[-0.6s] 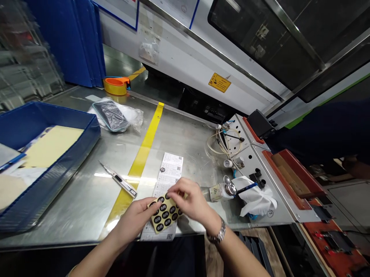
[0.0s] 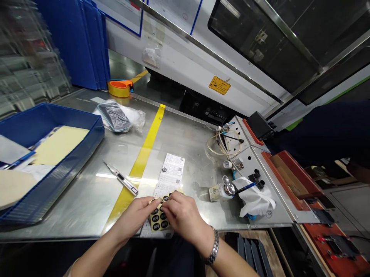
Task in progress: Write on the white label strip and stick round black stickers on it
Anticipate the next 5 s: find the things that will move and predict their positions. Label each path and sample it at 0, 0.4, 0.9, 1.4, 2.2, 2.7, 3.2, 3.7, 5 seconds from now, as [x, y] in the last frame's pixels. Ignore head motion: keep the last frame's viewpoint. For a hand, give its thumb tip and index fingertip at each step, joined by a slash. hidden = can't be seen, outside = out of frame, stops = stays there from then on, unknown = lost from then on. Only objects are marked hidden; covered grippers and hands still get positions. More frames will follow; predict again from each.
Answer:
yellow sticker sheet: [162, 214] [162, 214] [166, 205] [170, 217] [169, 220] [169, 223] [168, 228] [169, 204] [163, 201]
white label strip: [168, 189] [168, 189] [168, 189] [168, 189] [168, 189] [168, 189] [168, 190] [169, 175] [165, 170]
round black sticker: [164, 169] [164, 169] [164, 169] [164, 169] [164, 169] [164, 169] [167, 169] [171, 143] [170, 144]
round black sticker: hidden hidden [167, 199] [172, 182] [161, 184] [161, 183] [162, 183] [167, 152] [168, 152]
left hand: [165, 201]/[161, 212] [165, 208]/[163, 209] [167, 206]/[164, 210] [165, 213]/[166, 219] [165, 214]/[170, 219] [165, 215]/[171, 220] [165, 219]/[166, 228] [162, 197]/[158, 211] [164, 200]/[161, 191]
right hand: [164, 207]/[162, 208] [165, 204]/[162, 206] [169, 197]/[170, 198] [173, 179]/[174, 182] [163, 181]/[164, 182] [161, 184]/[175, 171] [168, 192]/[167, 184] [171, 156]/[172, 153] [164, 202]/[161, 201]

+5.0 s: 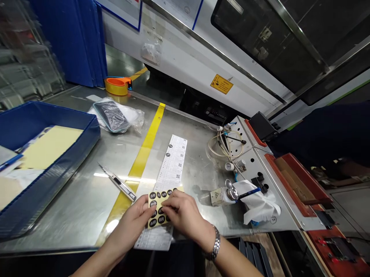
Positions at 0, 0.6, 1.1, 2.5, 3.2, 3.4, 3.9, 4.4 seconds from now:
yellow sticker sheet: [162, 209] [167, 206] [168, 208] [162, 215] [169, 215] [169, 215] [169, 238] [167, 222]
white label strip: [169, 179] [169, 179] [169, 179] [169, 179] [169, 179] [169, 179] [166, 182] [167, 170]
round black sticker: [171, 145] [171, 145] [171, 145] [171, 145] [171, 145] [171, 145] [169, 143] [170, 132]
round black sticker: [168, 155] [168, 155] [168, 155] [168, 155] [168, 155] [168, 155] [167, 151] [169, 138]
round black sticker: [161, 211] [173, 176] [165, 165] [165, 164] [165, 164] [165, 164] [165, 161] [167, 146]
round black sticker: hidden hidden hidden [158, 211] [161, 177] [161, 177] [161, 173] [164, 155]
left hand: [163, 208]/[160, 196] [164, 203]/[162, 198] [164, 203]/[165, 200] [163, 203]/[161, 214] [166, 208]/[155, 219] [166, 209]/[157, 220] [166, 226]/[158, 243] [161, 209]/[165, 218]
right hand: [164, 209]/[160, 208] [176, 176]/[175, 179] [168, 164]/[168, 166] [161, 209]/[161, 213] [164, 176]/[163, 179] [163, 176]/[166, 175] [161, 172]/[173, 159] [168, 166]/[167, 162]

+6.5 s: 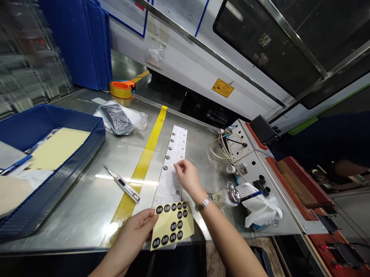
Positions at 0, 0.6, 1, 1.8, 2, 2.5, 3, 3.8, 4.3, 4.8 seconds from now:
yellow sticker sheet: [171, 225] [163, 232] [162, 229] [172, 228] [172, 229] [173, 236] [171, 231] [162, 233] [159, 236] [166, 234]
white label strip: [171, 172] [171, 172] [171, 172] [171, 172] [171, 172] [170, 168] [173, 161] stops
round black sticker: [165, 168] [165, 168] [165, 168] [165, 168] [165, 168] [164, 163] [169, 148] stops
round black sticker: [160, 209] [158, 213] [157, 213] [161, 181] [162, 182] [161, 176] [166, 157] stops
round black sticker: hidden hidden hidden [168, 213] [168, 214] [171, 218] [168, 214] [163, 217] [160, 216] [170, 186]
left hand: [165, 213]/[164, 217] [162, 215]/[164, 212] [162, 216]/[162, 212] [167, 223]/[164, 220] [167, 222]/[165, 221] [168, 222]/[167, 224] [166, 214]/[167, 219] [162, 215]/[166, 211] [161, 214]/[163, 210] [162, 211]/[161, 209]
right hand: [175, 167]/[175, 170] [163, 212]/[158, 210] [164, 214]/[157, 216] [165, 180]/[165, 183] [165, 180]/[164, 182] [162, 172]/[180, 156] [174, 175]/[173, 172] [166, 214]/[163, 215] [167, 215]/[162, 219] [173, 183]/[172, 187]

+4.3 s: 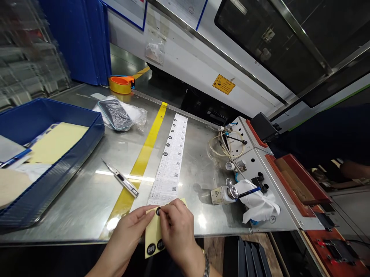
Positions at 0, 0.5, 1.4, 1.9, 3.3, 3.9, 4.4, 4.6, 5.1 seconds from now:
yellow sticker sheet: [157, 229] [164, 228] [164, 229] [162, 225] [160, 216] [161, 217] [155, 213] [156, 214] [160, 211]
round black sticker: [158, 211] [168, 181] [162, 163] [166, 150] stops
round black sticker: hidden hidden hidden hidden hidden [158, 232] [158, 226] [159, 225] [169, 193]
left hand: [159, 208]/[161, 205] [160, 205]/[160, 204] [160, 207]/[160, 209] [156, 204]/[155, 215] [158, 205]/[157, 202] [157, 206]/[158, 201] unknown
right hand: [165, 210]/[160, 214] [172, 179]/[170, 183] [164, 163]/[179, 150] [169, 155]/[176, 145] [170, 164]/[169, 166] [165, 158]/[171, 156] [162, 223]/[158, 222] [162, 221]/[156, 218] [171, 192]/[171, 196]

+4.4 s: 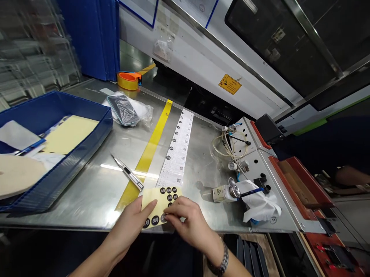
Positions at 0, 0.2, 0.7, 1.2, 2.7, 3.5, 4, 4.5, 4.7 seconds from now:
yellow sticker sheet: [161, 206] [161, 208] [165, 205] [164, 209] [163, 204] [166, 231] [170, 219] [162, 209] [167, 208]
round black sticker: [164, 219] [165, 217] [175, 188] [166, 169] [165, 170] [165, 170] [171, 152] stops
round black sticker: [156, 221] [157, 219] [156, 219] [155, 225] [161, 212] [161, 184] [167, 163] stops
right hand: [167, 217]/[163, 215] [167, 215]/[161, 212] [176, 188]/[176, 191] [168, 168]/[168, 171] [167, 207]/[166, 211] [164, 183]/[166, 179] [168, 160]/[185, 147] [167, 201]/[164, 203] [158, 217]/[154, 217]

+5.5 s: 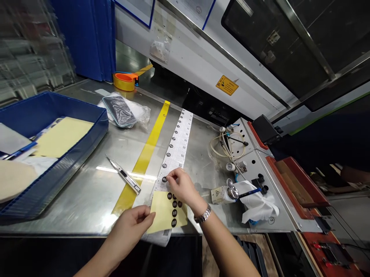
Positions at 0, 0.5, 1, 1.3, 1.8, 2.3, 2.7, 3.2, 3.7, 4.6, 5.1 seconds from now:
yellow sticker sheet: [167, 212] [168, 212] [167, 210] [158, 201] [150, 204] [150, 207] [151, 205] [152, 207] [151, 207] [153, 213] [153, 213]
round black sticker: [165, 165] [165, 165] [169, 151] hidden hidden hidden hidden hidden hidden hidden hidden
round black sticker: [165, 179] [161, 178] [166, 160] stops
round black sticker: [174, 223] [175, 224] [170, 224] [165, 215] [160, 213] [159, 218] [170, 187] [161, 173] stops
round black sticker: [175, 213] [175, 214] [172, 214] [166, 205] [159, 203] [158, 209] [158, 206] [158, 209] [157, 209] [159, 217] [159, 218]
left hand: [158, 209]/[143, 224] [158, 210]/[146, 224] [157, 209]/[152, 216] [152, 201]/[152, 198] [156, 201]/[153, 192] [155, 203]/[152, 197] [155, 200]/[153, 195] [154, 202]/[152, 195] [152, 203]/[149, 194] [155, 213]/[152, 204] [152, 205]/[151, 196]
right hand: [170, 177]/[169, 180] [163, 175]/[165, 174] [166, 158]/[183, 145] [168, 184]/[169, 181] [167, 209]/[163, 208] [162, 215]/[158, 216] [173, 186]/[172, 189] [165, 171]/[164, 173] [175, 179]/[174, 180] [164, 215]/[158, 215] [163, 217]/[160, 220]

